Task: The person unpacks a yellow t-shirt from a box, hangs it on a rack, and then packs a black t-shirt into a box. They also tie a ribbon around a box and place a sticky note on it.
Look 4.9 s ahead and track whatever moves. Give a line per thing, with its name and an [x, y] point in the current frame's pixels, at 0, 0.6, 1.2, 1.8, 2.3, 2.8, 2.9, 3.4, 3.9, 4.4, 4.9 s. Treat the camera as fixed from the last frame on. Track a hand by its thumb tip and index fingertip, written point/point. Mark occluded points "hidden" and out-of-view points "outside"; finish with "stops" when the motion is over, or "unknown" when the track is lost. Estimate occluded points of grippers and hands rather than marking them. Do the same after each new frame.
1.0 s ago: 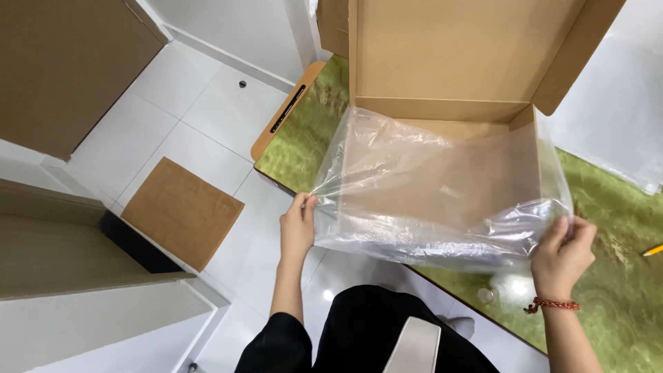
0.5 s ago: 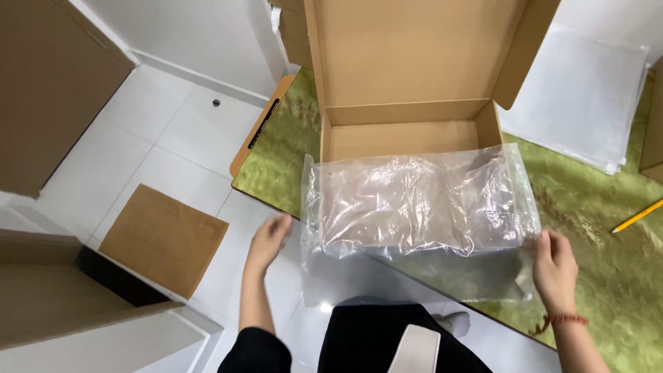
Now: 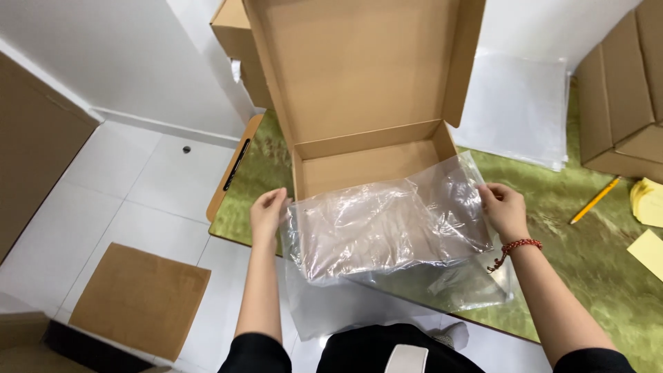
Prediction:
clear plastic zip bag: [394, 243] [360, 250] [380, 265] [402, 270] [443, 292] [448, 269] [445, 269] [483, 282] [525, 280] [596, 289] [529, 282]
left hand: [287, 190]/[283, 191] [253, 190]/[245, 188] [527, 291]/[556, 283] [564, 292]/[545, 288] [536, 235]/[521, 236] [563, 242]/[545, 234] [557, 237]/[538, 229] [520, 195]/[505, 188] [514, 258]/[520, 203] [456, 234]/[452, 222] [447, 214]/[446, 218]
right hand: [475, 188]/[477, 188] [499, 230]/[497, 239] [520, 301]/[520, 289] [548, 297]/[567, 295] [615, 313]/[637, 316] [562, 260]/[551, 258] [568, 262]/[555, 258] [599, 304]/[590, 301] outside/[652, 234] outside [662, 328]/outside

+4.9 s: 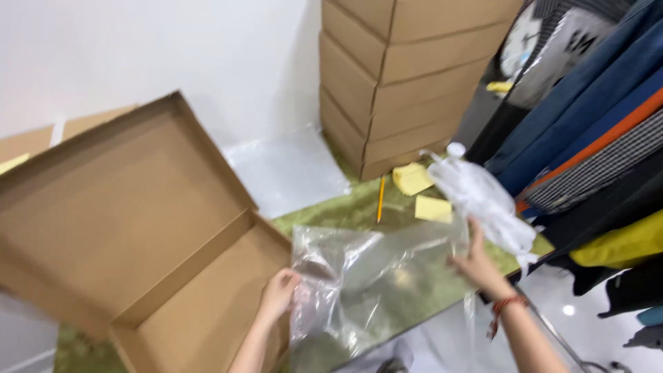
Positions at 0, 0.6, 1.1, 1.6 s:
clear plastic zip bag: [378, 285] [365, 169] [297, 125] [278, 158]
left hand: [298, 277]/[300, 281] [279, 164]/[282, 167] [236, 145]/[227, 137] [228, 166]/[207, 156]
right hand: [451, 256]/[470, 217] [448, 180]/[440, 138] [357, 91]/[328, 50] [315, 139]/[305, 118]

